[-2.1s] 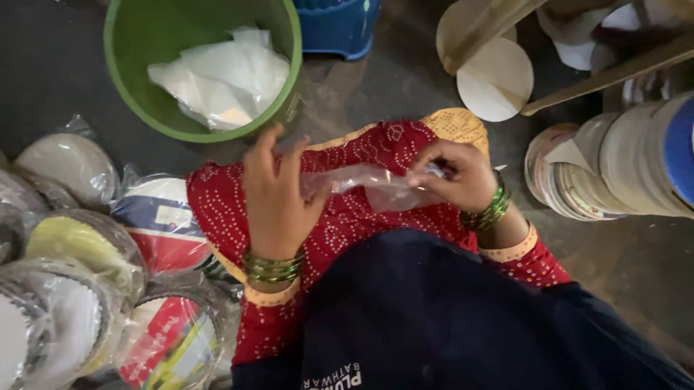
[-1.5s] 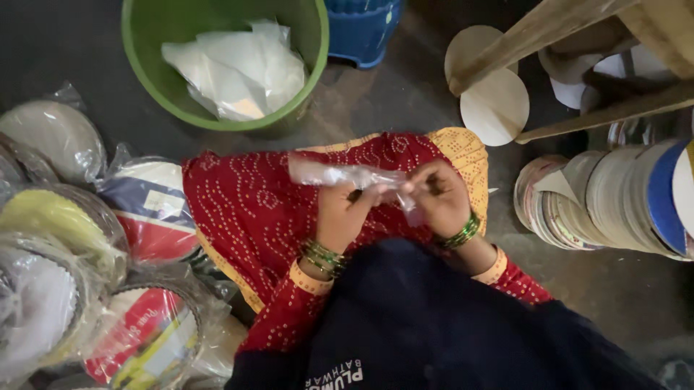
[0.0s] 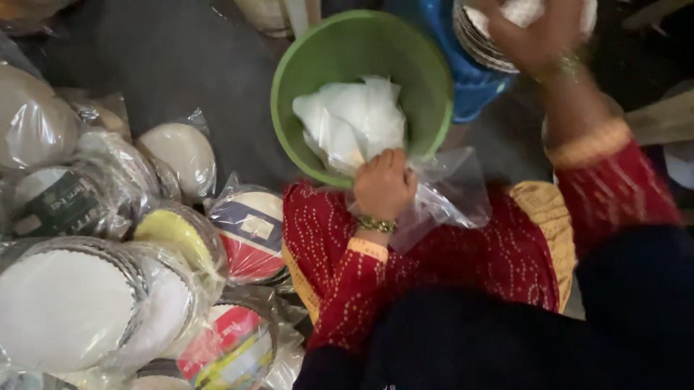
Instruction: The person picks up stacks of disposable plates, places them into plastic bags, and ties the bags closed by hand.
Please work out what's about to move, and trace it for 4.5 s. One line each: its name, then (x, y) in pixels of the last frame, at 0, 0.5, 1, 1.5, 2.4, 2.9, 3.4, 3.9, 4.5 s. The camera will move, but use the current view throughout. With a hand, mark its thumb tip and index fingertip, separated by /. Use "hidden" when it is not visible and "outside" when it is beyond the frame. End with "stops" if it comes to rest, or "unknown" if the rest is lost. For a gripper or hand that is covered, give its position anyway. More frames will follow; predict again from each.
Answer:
large clear plastic bag: (439, 195) (452, 197) (464, 200) (514, 193) (499, 234) (495, 261) (454, 255) (466, 246) (459, 242)
stack of small yellow-printed paper plates: hidden (501, 241) (444, 265) (621, 325) (499, 262) (481, 269) (439, 253) (457, 250) (451, 244)
left hand: (404, 167)/(399, 162) (440, 206)/(436, 200) (441, 227)/(456, 224) (480, 200)/(477, 191) (509, 298)/(524, 291) (475, 255)/(475, 256) (462, 284)/(457, 268) (477, 289)/(470, 278) (474, 281)/(463, 281)
right hand: (494, 13)/outside (532, 290)/(547, 281) (493, 308)/(479, 271) (657, 318)/(639, 279) (516, 254)/(563, 225) (549, 281)/(572, 250) (502, 267)/(499, 260) (518, 262)/(503, 259) (507, 258)/(501, 260)

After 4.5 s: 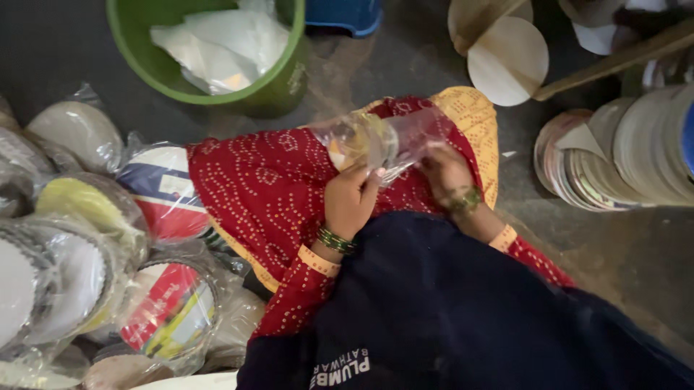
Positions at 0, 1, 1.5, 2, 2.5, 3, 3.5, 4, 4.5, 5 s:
large clear plastic bag: (374, 141) (354, 159) (355, 160) (383, 174) (118, 57) (174, 23) stops
stack of small yellow-printed paper plates: (362, 143) (354, 165) (358, 166) (380, 171) (454, 98) (441, 109) (434, 116) (449, 160) (429, 157) (401, 124)
small clear plastic bag: hidden hidden hidden hidden hidden hidden hidden hidden outside (279, 55)
left hand: (380, 170)/(374, 175) (422, 208)/(415, 205) (422, 220)/(414, 216) (338, 166)/(304, 145) (227, 84)/(217, 70) outside outside outside outside (267, 80)/(248, 45)
right hand: (424, 145)/(419, 149) (400, 182)/(400, 177) (384, 170)/(372, 151) (437, 194)/(408, 189) (473, 97)/(468, 98) (459, 107)/(459, 101) (456, 110)/(444, 113) (461, 153)/(463, 159) (444, 154)/(447, 152) (376, 102)/(365, 83)

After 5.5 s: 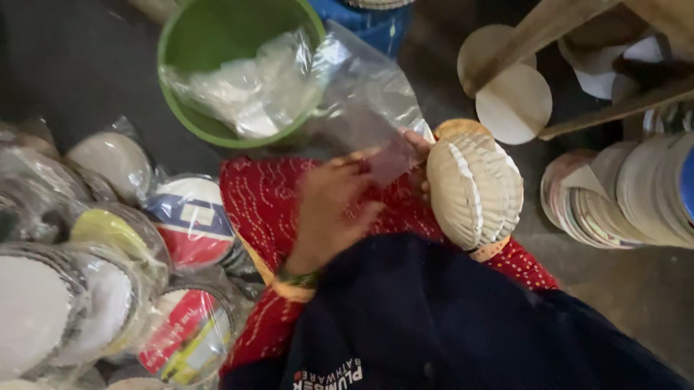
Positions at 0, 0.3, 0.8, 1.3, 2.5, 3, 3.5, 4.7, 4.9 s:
stack of small yellow-printed paper plates: (474, 190) (467, 231) (416, 246) (449, 224) (404, 209) (419, 204) (425, 203) (378, 184) (391, 191)
small clear plastic bag: (367, 108) (406, 154) (383, 172) (370, 175) (396, 137) (410, 148) (395, 158) (393, 190) (404, 192)
left hand: (355, 202)/(343, 177) (392, 196)/(389, 175) (382, 171)/(380, 180) (330, 170)/(326, 164) (347, 180)/(345, 171) (375, 187)/(374, 181) (374, 202)/(377, 188) (376, 199)/(367, 197) (378, 203)/(376, 194)
right hand: (438, 165)/(419, 139) (451, 196)/(424, 170) (419, 215)/(389, 191) (464, 200)/(439, 171) (418, 193)/(417, 168) (429, 187)/(438, 164) (436, 191)/(431, 178) (437, 207)/(438, 202) (446, 201)/(439, 200)

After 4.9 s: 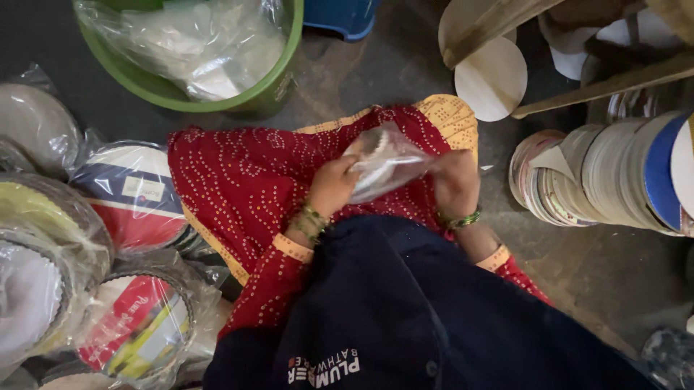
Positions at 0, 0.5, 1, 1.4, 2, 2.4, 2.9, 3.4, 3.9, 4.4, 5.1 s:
stack of small yellow-printed paper plates: (372, 160) (332, 156) (371, 166) (359, 168) (350, 166) (364, 181) (364, 173) (343, 162) (373, 161) (362, 159) (387, 183)
small clear plastic bag: (385, 163) (345, 156) (381, 166) (373, 173) (361, 180) (367, 188) (373, 183) (343, 162) (374, 161) (363, 159) (389, 183)
left hand: (356, 172)/(354, 162) (362, 161)/(371, 154) (355, 199)/(351, 194) (400, 200)/(398, 197) (368, 175)/(370, 152) (366, 171)/(368, 168) (372, 171)/(385, 171) (379, 182)/(382, 175) (371, 179)/(370, 172) (365, 185)/(368, 175) (374, 197)/(357, 201)
right hand: (428, 175)/(422, 173) (376, 164)/(368, 163) (417, 139)/(408, 127) (404, 131)/(400, 145) (368, 169)/(360, 166) (377, 168)/(369, 154) (388, 170)/(384, 165) (387, 180)/(387, 175) (378, 179)/(382, 165) (380, 172)/(378, 174) (416, 174)/(414, 172)

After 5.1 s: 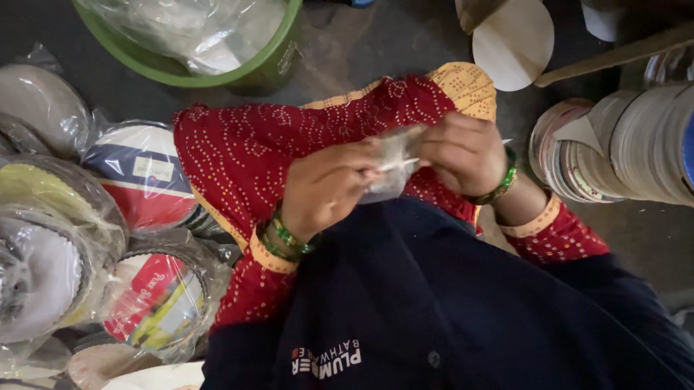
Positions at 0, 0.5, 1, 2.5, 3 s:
stack of small yellow-printed paper plates: (388, 165) (371, 137) (361, 150) (347, 133) (345, 131)
small clear plastic bag: (390, 165) (372, 136) (362, 148) (347, 130) (345, 128)
left hand: (374, 179)/(356, 184) (382, 168)/(379, 162) (366, 156)/(359, 152) (357, 158)/(357, 152) (356, 160)/(352, 157)
right hand: (419, 155)/(417, 153) (393, 159)/(394, 159) (368, 159)/(362, 152) (369, 154)/(370, 151) (362, 162)/(362, 152)

